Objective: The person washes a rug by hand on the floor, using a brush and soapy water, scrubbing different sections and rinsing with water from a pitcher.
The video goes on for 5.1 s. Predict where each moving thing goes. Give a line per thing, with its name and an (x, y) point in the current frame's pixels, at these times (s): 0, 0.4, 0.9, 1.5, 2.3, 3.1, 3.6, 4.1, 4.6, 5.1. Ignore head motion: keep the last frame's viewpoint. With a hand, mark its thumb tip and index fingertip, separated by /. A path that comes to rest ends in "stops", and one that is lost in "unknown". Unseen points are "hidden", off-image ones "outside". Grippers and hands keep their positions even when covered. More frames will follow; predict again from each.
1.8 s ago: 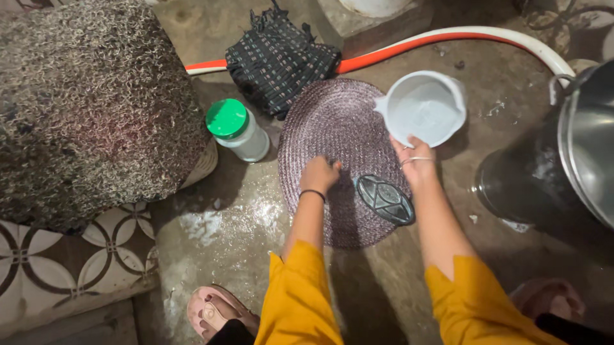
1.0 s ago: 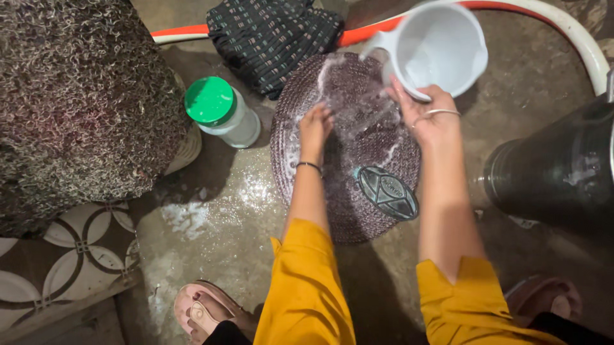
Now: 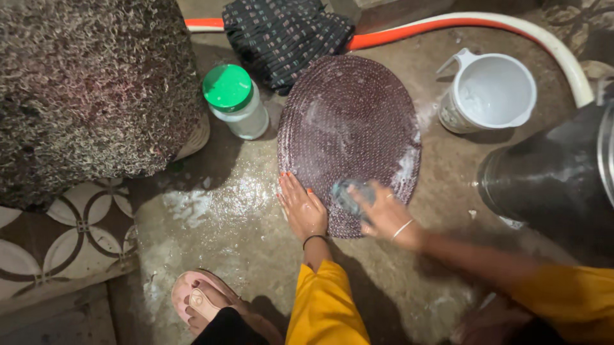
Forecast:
dark oval scrub brush: (353, 197) (395, 119) (383, 114) (376, 93) (361, 85) (296, 143) (356, 113) (415, 121) (411, 139) (376, 208)
right hand: (364, 224)/(356, 183) (385, 149)/(388, 108) (381, 146)/(379, 104) (371, 125)/(375, 81) (344, 118)/(361, 77) (307, 167)/(293, 129) (342, 144)/(354, 108) (392, 146)/(408, 109) (392, 166)/(402, 127) (389, 226)/(371, 191)

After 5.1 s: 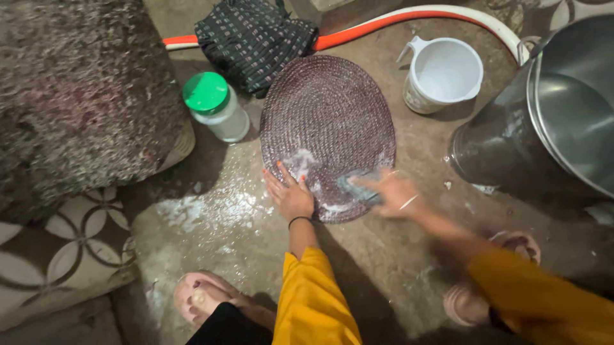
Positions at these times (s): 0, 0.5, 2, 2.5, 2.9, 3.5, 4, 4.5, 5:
dark oval scrub brush: (361, 186) (362, 230) (412, 163) (400, 163) (334, 204) (332, 200) (317, 201) (337, 169) (362, 165)
oval purple braided rug: (328, 138) (341, 152) (333, 157) stops
left hand: (301, 175)/(276, 160) (311, 199)/(282, 180) (320, 223)/(289, 170) (311, 222)/(290, 171) (304, 218)/(288, 170) (303, 222)/(284, 173) (300, 217)/(287, 170) (299, 220)/(286, 172) (301, 223)/(284, 173)
right hand: (376, 204)/(357, 174) (375, 247)/(353, 213) (401, 192)/(396, 153) (394, 192)/(390, 153) (348, 222)/(332, 186) (351, 212)/(333, 183) (331, 218)/(322, 182) (342, 195)/(337, 157) (358, 192)/(357, 153)

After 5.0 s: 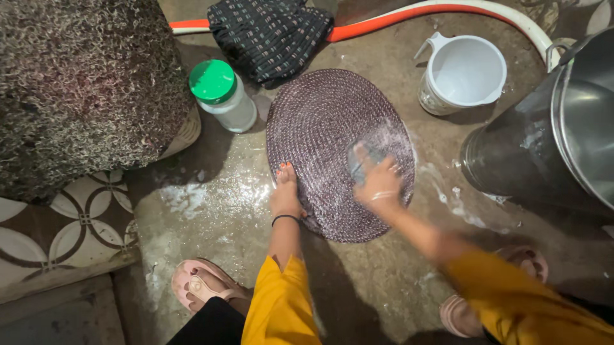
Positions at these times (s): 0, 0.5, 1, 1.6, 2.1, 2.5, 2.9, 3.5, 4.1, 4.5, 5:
white plastic pitcher: (463, 75) (463, 75) (463, 75) (463, 75) (463, 75) (463, 75) (463, 75) (463, 75) (463, 75) (462, 72) (435, 58)
dark oval scrub brush: (366, 161) (388, 144) (389, 129) (401, 113) (372, 129) (320, 170) (391, 122) (380, 118) (394, 110) (393, 122) (393, 122)
right hand: (361, 188)/(363, 148) (375, 170)/(377, 128) (373, 155)/(381, 115) (382, 137)/(395, 95) (366, 156)/(372, 116) (325, 189)/(319, 147) (374, 147)/(386, 105) (365, 143)/(378, 100) (379, 135)/(394, 91) (459, 83)/(428, 98) (410, 79)/(399, 72)

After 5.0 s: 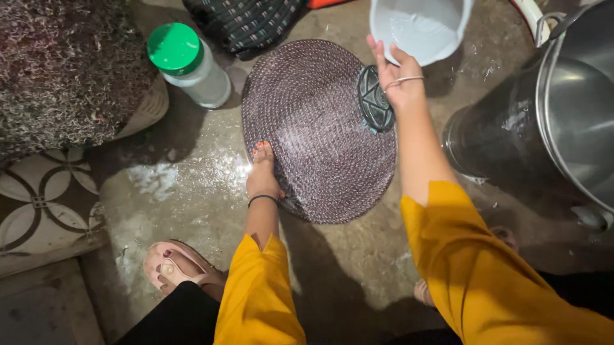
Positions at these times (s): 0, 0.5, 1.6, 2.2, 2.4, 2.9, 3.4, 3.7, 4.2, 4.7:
white plastic pitcher: (419, 24) (305, 51) (465, 48) stops
dark oval scrub brush: (375, 99) (375, 99) (365, 86) (337, 98) (338, 92) (353, 77) (298, 171) (329, 193) (306, 122) (287, 84)
left hand: (279, 195)/(265, 142) (279, 194)/(264, 142) (282, 194)/(263, 140) (281, 195)/(262, 139) (279, 192)/(261, 139) (279, 193)/(260, 138) (281, 190)/(262, 136) (287, 191)/(257, 152) (277, 164)/(248, 152) (278, 163)/(249, 149)
right hand: (393, 48)/(383, 41) (311, 89)/(302, 84) (348, 108)/(379, 65) (347, 128)/(328, 95) (333, 123)/(332, 81) (349, 112)/(338, 72) (312, 194)/(286, 160) (349, 212)/(312, 199) (320, 140)/(289, 121) (305, 107)/(277, 79)

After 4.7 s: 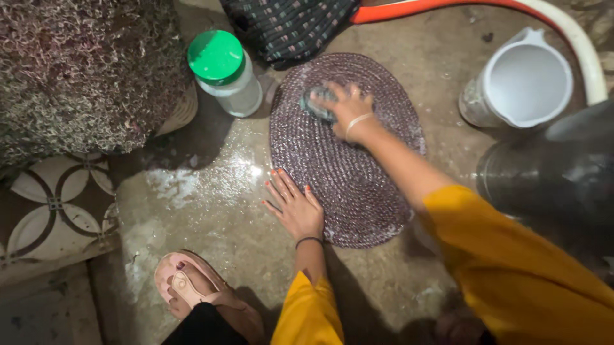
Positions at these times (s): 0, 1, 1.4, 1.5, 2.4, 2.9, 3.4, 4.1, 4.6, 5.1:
dark oval scrub brush: (322, 103) (357, 132) (354, 101) (355, 105) (446, 151) (387, 137) (354, 116) (359, 96) (354, 101) (370, 102)
oval purple braided rug: (346, 149) (342, 140) (343, 140) (345, 141) (358, 190) (358, 192) (360, 192) (360, 193) (357, 194) hidden
left hand: (307, 186)/(278, 169) (331, 169)/(308, 145) (332, 170)/(310, 145) (333, 171)/(311, 146) (333, 202)/(277, 151) (327, 211)/(285, 143) stops
right hand: (339, 130)/(314, 99) (361, 157)/(348, 125) (353, 127)/(346, 91) (355, 133)/(348, 96) (411, 161)/(443, 138) (363, 160)/(381, 124) (336, 144)/(346, 101) (346, 125)/(357, 87) (345, 128)/(352, 93) (358, 128)/(370, 95)

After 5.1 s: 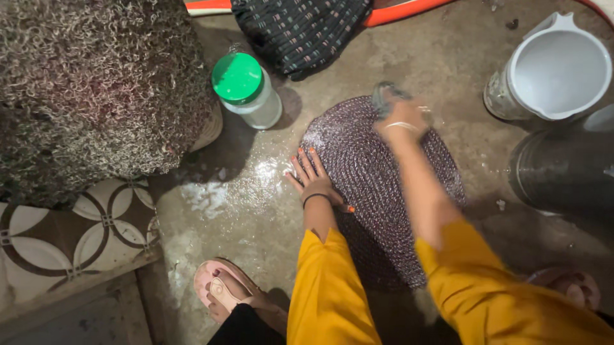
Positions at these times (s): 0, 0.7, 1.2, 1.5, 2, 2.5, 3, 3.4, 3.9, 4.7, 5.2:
dark oval scrub brush: (390, 101) (309, 139) (315, 133) (408, 103) (401, 116) (423, 125) (373, 111) (460, 169) (450, 162) (366, 159) (366, 148)
oval purple braided rug: hidden hidden (382, 194) (380, 191) (378, 190) (380, 189) (380, 189) (380, 186) (388, 190) (393, 207) (394, 206)
right hand: (380, 128)/(390, 94) (310, 150)/(296, 130) (328, 146)/(324, 111) (384, 129)/(403, 95) (385, 140)/(400, 101) (397, 144)/(426, 110) (364, 139)/(373, 101) (432, 179)/(477, 156) (422, 176)/(460, 146) (383, 178)/(355, 144) (386, 170)/(354, 145)

